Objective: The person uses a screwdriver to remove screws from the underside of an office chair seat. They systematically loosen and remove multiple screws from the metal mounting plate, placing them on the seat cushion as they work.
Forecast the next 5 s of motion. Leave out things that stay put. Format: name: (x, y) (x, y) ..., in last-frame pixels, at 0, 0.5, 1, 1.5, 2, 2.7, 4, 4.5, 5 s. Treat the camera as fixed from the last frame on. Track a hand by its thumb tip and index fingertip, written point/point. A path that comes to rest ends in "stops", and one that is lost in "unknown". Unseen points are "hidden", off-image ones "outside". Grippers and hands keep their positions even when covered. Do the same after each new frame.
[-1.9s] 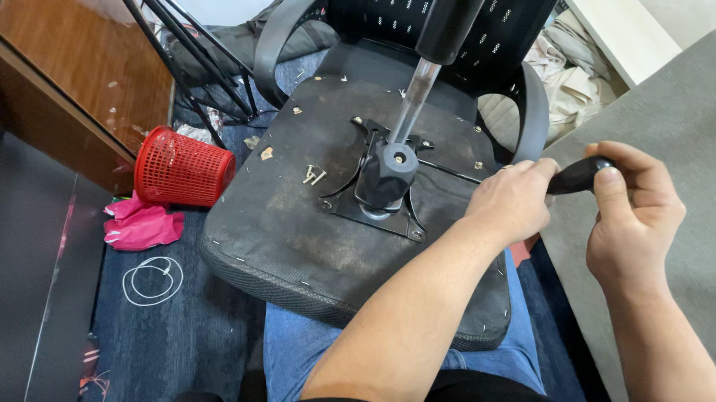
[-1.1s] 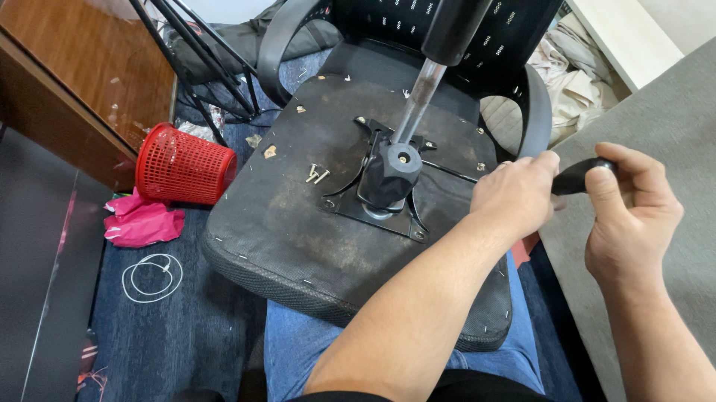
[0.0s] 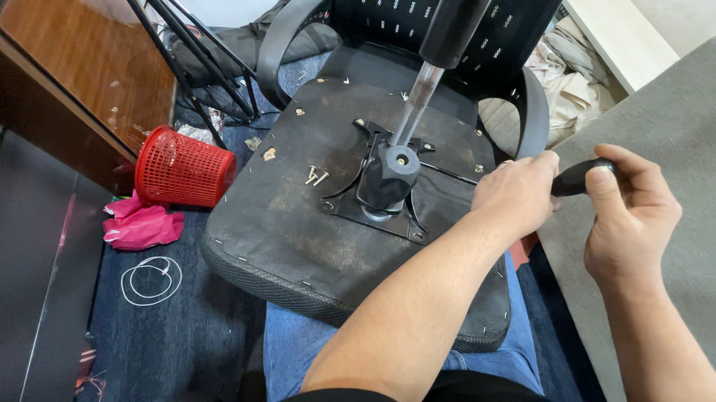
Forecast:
left hand: (559, 201)/(550, 174) (559, 199)/(550, 173) (556, 201)/(545, 178) (559, 204)/(541, 178) (536, 186)/(541, 171) (546, 195)/(546, 169) (550, 195)/(548, 173) (556, 199)/(552, 172) (558, 199)/(556, 168)

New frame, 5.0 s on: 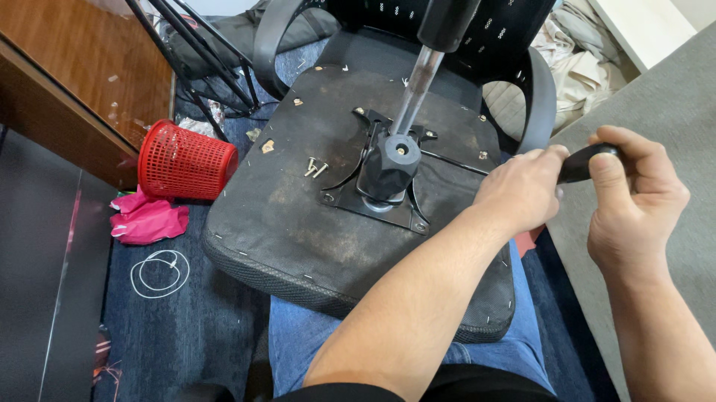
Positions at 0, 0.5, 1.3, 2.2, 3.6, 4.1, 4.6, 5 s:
black-handled screwdriver: (572, 169) (566, 166) (561, 166) (543, 175) (546, 165) (614, 204) (573, 245) (569, 248)
black office chair seat with mounting plate and gas lift: (367, 194) (367, 194) (367, 194) (374, 195) (412, 198) (399, 188) (397, 190) (405, 190)
silver screw: hidden hidden hidden (495, 206) (510, 192) (510, 192) hidden hidden
left hand: (562, 189)/(560, 156) (558, 187)/(550, 161) (554, 187)/(545, 161) (441, 195)/(452, 190) (290, 225)/(275, 232) (384, 186)/(379, 173) (462, 169)/(469, 147) (485, 180)/(490, 174)
right hand: (599, 154)/(609, 133) (594, 153)/(602, 135) (590, 154)/(598, 131) (550, 165)/(573, 136) (575, 149)/(595, 124) (613, 151)/(611, 141) (530, 188)/(543, 185) (524, 188)/(539, 180)

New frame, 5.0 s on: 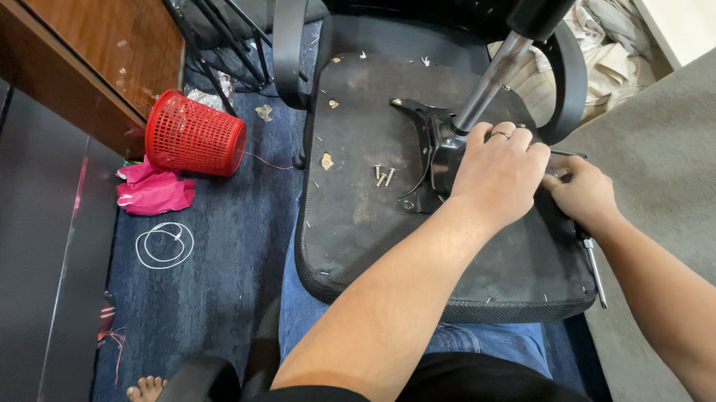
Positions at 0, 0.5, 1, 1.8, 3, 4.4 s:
left hand: (528, 171)/(533, 166) (438, 131)/(439, 122) (334, 155)/(307, 154) (337, 163)/(309, 162) (385, 166)/(372, 141) (562, 12)/(529, 11)

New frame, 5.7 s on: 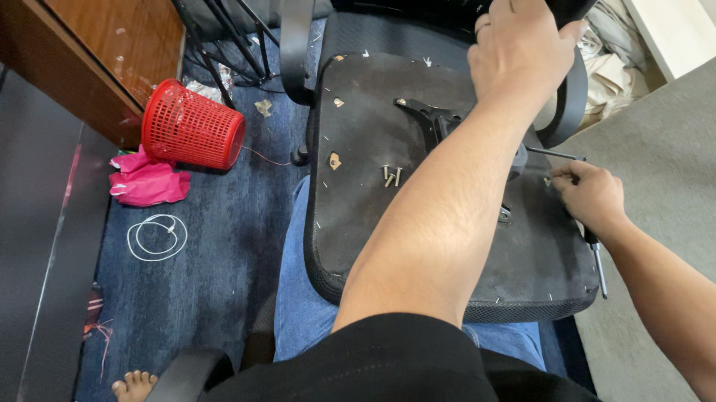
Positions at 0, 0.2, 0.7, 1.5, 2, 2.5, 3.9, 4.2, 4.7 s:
black-handled screwdriver: (591, 237) (591, 236) (592, 236) (593, 235) (592, 234) (592, 233) (599, 231) (598, 233) (542, 256)
silver screw: (547, 181) (547, 181) (548, 180) (549, 178) (548, 178) (550, 178) (557, 177) (551, 180) (468, 204)
left hand: (581, 25)/outside (580, 27)/(536, 5) (584, 23)/outside (577, 32)/(535, 5) (581, 31)/(534, 0) (513, 89)/(483, 73) (443, 137)/(436, 137) (445, 148)/(438, 138) (456, 161)/(445, 173)
right hand: (554, 181)/(556, 175) (555, 180)/(557, 171) (556, 180)/(558, 173) (556, 180)/(558, 173) (553, 180)/(557, 174) (561, 180)/(556, 177) (571, 179)/(563, 173) (560, 181)/(556, 176) (483, 207)/(480, 204)

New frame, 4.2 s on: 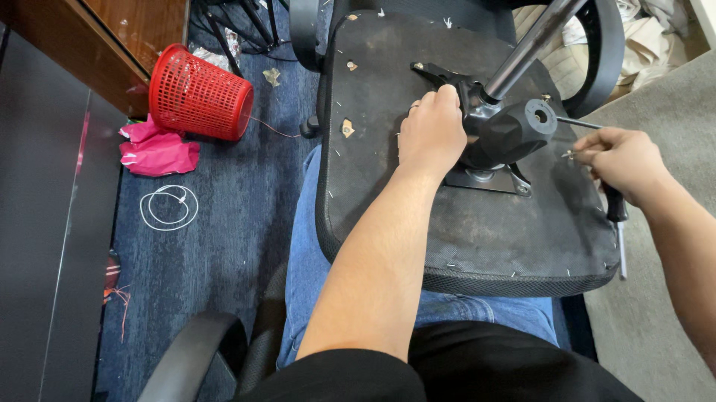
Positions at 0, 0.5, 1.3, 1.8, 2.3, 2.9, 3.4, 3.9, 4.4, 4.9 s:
black-handled screwdriver: (615, 208) (560, 228) (556, 224) (576, 199) (557, 184) (486, 191) (476, 176) (471, 173) (608, 169) (600, 134)
silver screw: (568, 154) (483, 175) hidden hidden (439, 127) stops
left hand: (460, 117)/(452, 107) (472, 129)/(460, 143) (435, 136)/(447, 125) (465, 132)/(470, 117) (495, 202)/(490, 197) (447, 283)/(442, 175) (414, 273)/(451, 178) (406, 277)/(429, 161) (429, 259)/(417, 157) (440, 208)/(431, 164)
right hand: (578, 155)/(574, 150) (499, 177)/(496, 175) (526, 149)/(520, 152) (616, 111)/(607, 116) (632, 136)/(608, 151) (535, 169)/(505, 174) (522, 154)/(495, 152) (517, 147)/(494, 146) (663, 167)/(643, 166) unknown

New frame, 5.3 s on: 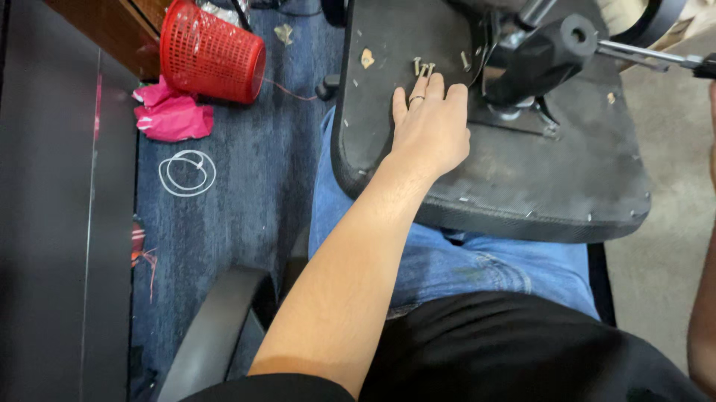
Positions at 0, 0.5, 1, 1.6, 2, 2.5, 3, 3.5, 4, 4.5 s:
black-handled screwdriver: (625, 37) (617, 3) outside outside outside outside outside outside outside outside
black office chair seat with mounting plate and gas lift: (487, 87) (487, 87) (487, 87) (487, 87) (487, 87) (477, 89) (471, 93) (473, 92) stops
left hand: (456, 131)/(455, 96) (449, 111)/(452, 88) (462, 111)/(448, 88) (462, 109)/(453, 86) (512, 55)/(525, 28) (587, 52)/(584, 41) (573, 59)/(582, 49) (573, 59)/(583, 45) stops

